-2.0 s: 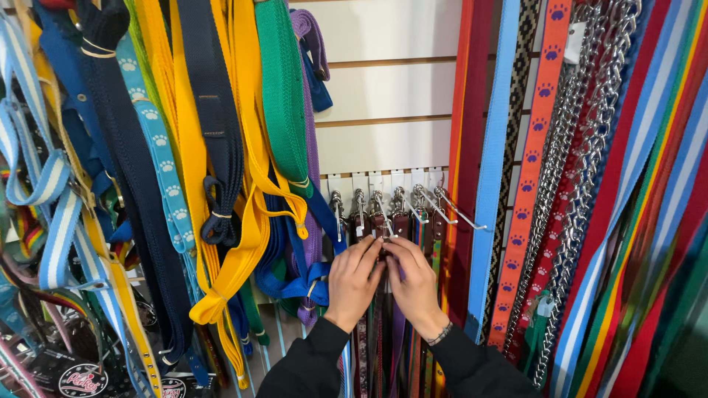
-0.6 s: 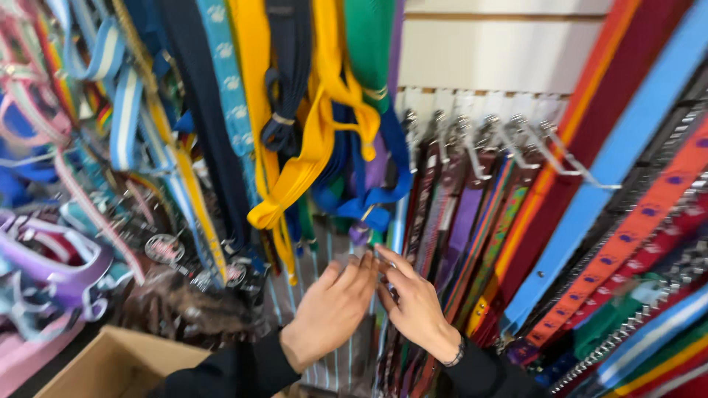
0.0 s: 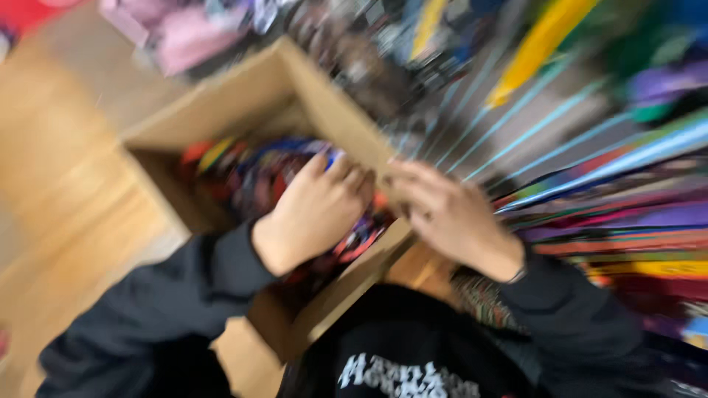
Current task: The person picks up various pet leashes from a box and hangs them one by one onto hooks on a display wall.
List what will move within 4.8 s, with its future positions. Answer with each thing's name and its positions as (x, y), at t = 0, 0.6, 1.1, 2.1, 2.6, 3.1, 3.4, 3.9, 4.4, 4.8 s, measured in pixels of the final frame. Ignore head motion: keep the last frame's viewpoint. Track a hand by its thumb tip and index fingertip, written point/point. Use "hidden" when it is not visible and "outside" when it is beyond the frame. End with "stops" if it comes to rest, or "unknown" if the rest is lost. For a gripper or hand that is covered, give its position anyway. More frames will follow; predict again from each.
solid blue leash: (330, 158) (330, 158) (340, 212) (329, 196) (314, 162) (290, 154) (313, 155) (291, 148) (309, 165) (299, 159)
left hand: (360, 194)/(367, 184) (319, 198)/(320, 203) (315, 205)/(317, 211) (310, 198)/(314, 189) (322, 205)/(322, 152) (281, 140)/(286, 129) (302, 157)/(312, 143) (303, 158)/(300, 172) (313, 181)/(307, 153) (327, 192)/(327, 196)
right hand: (417, 210)/(394, 191) (350, 202)/(358, 203) (353, 195)/(355, 193) (347, 203)/(334, 187) (327, 161)/(322, 134) (315, 203)/(301, 191) (311, 167)/(310, 164) (313, 154)/(302, 140) (307, 181)/(294, 172) (312, 144)/(310, 155)

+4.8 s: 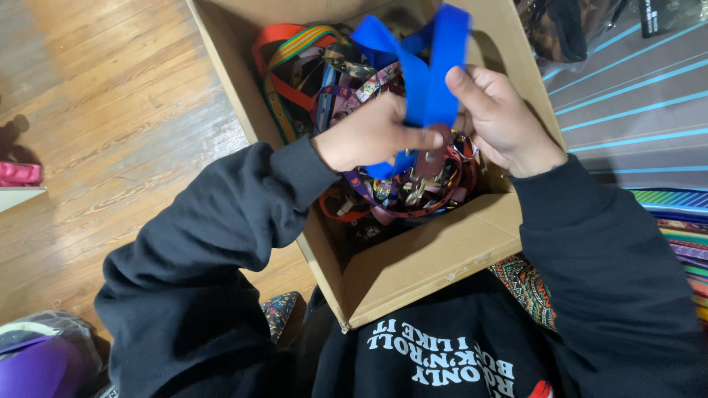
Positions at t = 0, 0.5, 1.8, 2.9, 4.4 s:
solid blue leash: (426, 88) (397, 63) (461, 119) outside hidden
left hand: (443, 141)/(439, 145) (426, 88)/(396, 104) (447, 189)/(417, 178) outside unknown
right hand: (452, 72)/(434, 84) (427, 166)/(434, 166) (472, 185)/(490, 161) outside unknown

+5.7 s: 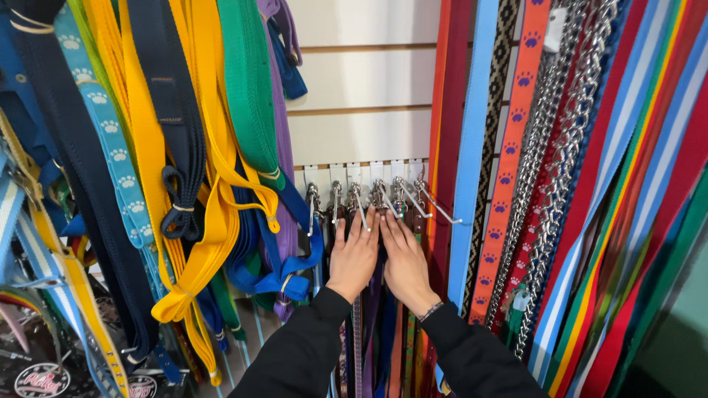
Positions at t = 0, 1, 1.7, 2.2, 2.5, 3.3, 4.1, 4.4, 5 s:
solid blue leash: (386, 332) (358, 279) stops
left hand: (373, 240)/(379, 213) outside outside outside outside outside outside outside outside
right hand: (395, 256)/(381, 219) outside/(241, 393) outside outside outside outside outside outside outside

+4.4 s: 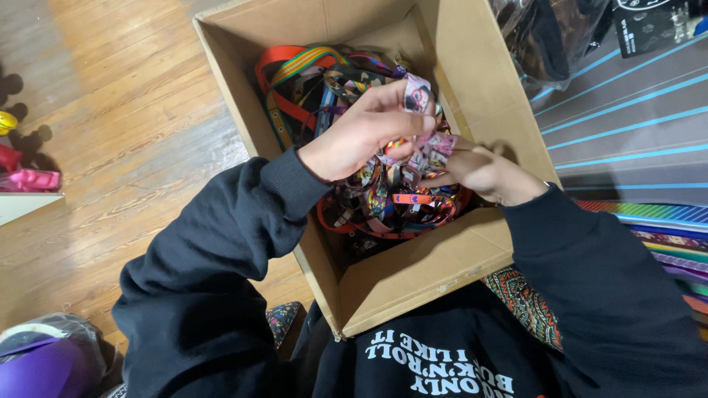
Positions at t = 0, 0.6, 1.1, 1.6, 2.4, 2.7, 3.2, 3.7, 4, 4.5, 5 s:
pink and white patterned leash: (426, 122) (462, 96) (412, 100) (405, 109) (435, 149) (465, 162) (593, 241) outside outside hidden outside
left hand: (433, 125)/(438, 122) (425, 170)/(415, 165) (423, 103)/(414, 99) (410, 130)/(401, 130) (440, 195)/(413, 179) (467, 216)/(445, 189) (573, 272)/(548, 240) outside outside outside unknown
right hand: (420, 152)/(402, 140) (475, 103)/(470, 96) (431, 169)/(411, 135) (430, 171)/(425, 166) (454, 186)/(461, 160) (487, 200)/(508, 179) (601, 257)/(646, 251) outside outside unknown

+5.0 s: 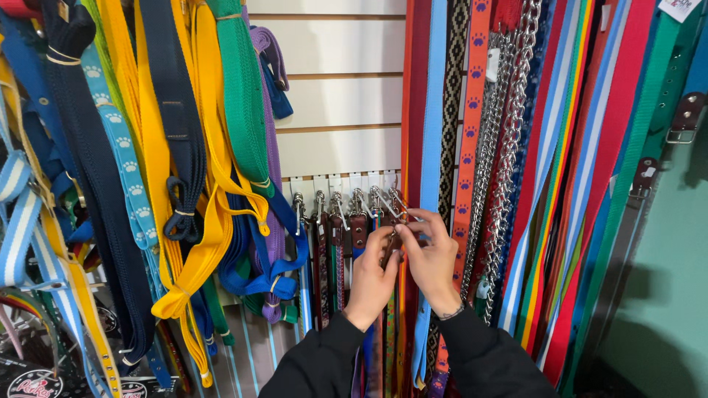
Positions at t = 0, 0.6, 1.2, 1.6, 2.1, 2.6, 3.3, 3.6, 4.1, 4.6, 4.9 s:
pink and white patterned leash: (387, 298) (382, 340) (377, 326) (376, 322) (374, 345) (374, 345) hidden hidden hidden hidden hidden
left hand: (397, 251)/(394, 229) (397, 251)/(399, 236) (391, 252)/(393, 227) (374, 252)/(382, 226) (375, 262)/(382, 237) (297, 357)/(303, 327) outside outside outside outside outside
right hand: (400, 227)/(407, 213) (402, 229)/(402, 218) (404, 251)/(392, 222) (393, 249)/(381, 219) (388, 267)/(378, 235) (319, 359)/(303, 324) outside outside outside outside outside

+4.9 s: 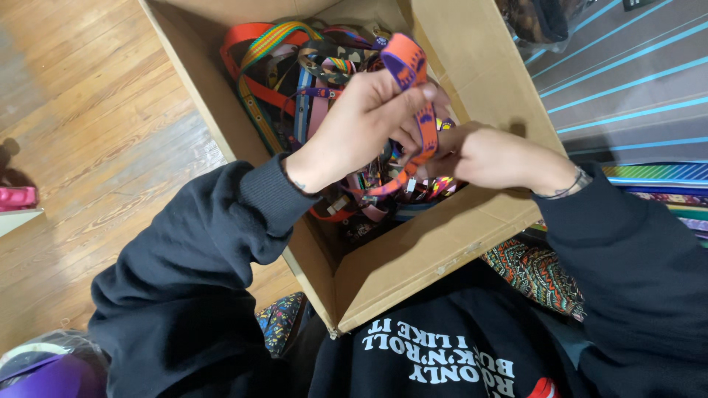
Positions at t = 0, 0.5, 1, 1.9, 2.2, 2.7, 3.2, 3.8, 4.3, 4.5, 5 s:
orange and purple paw-print leash: (420, 105) (455, 98) (401, 81) (403, 68) (401, 89) (454, 82) (443, 97) (438, 108) (425, 104) (427, 114) (439, 116)
left hand: (432, 93)/(447, 108) (355, 167)/(358, 170) (414, 48)/(433, 91) (425, 77)/(424, 120) (409, 58)/(442, 95) (413, 153)/(427, 129) (407, 163)/(408, 170) (412, 155)/(417, 150) (415, 137)/(401, 145) (408, 152)/(395, 151) (451, 213)/(441, 165)
right hand: (419, 174)/(417, 180) (461, 83)/(450, 114) (418, 163)/(397, 102) (426, 145)/(414, 126) (401, 171)/(393, 157) (440, 111)/(426, 108) (458, 87)/(444, 85) (440, 114)/(419, 116) (464, 178)/(467, 149) (475, 171)/(482, 155) (477, 179)/(496, 169)

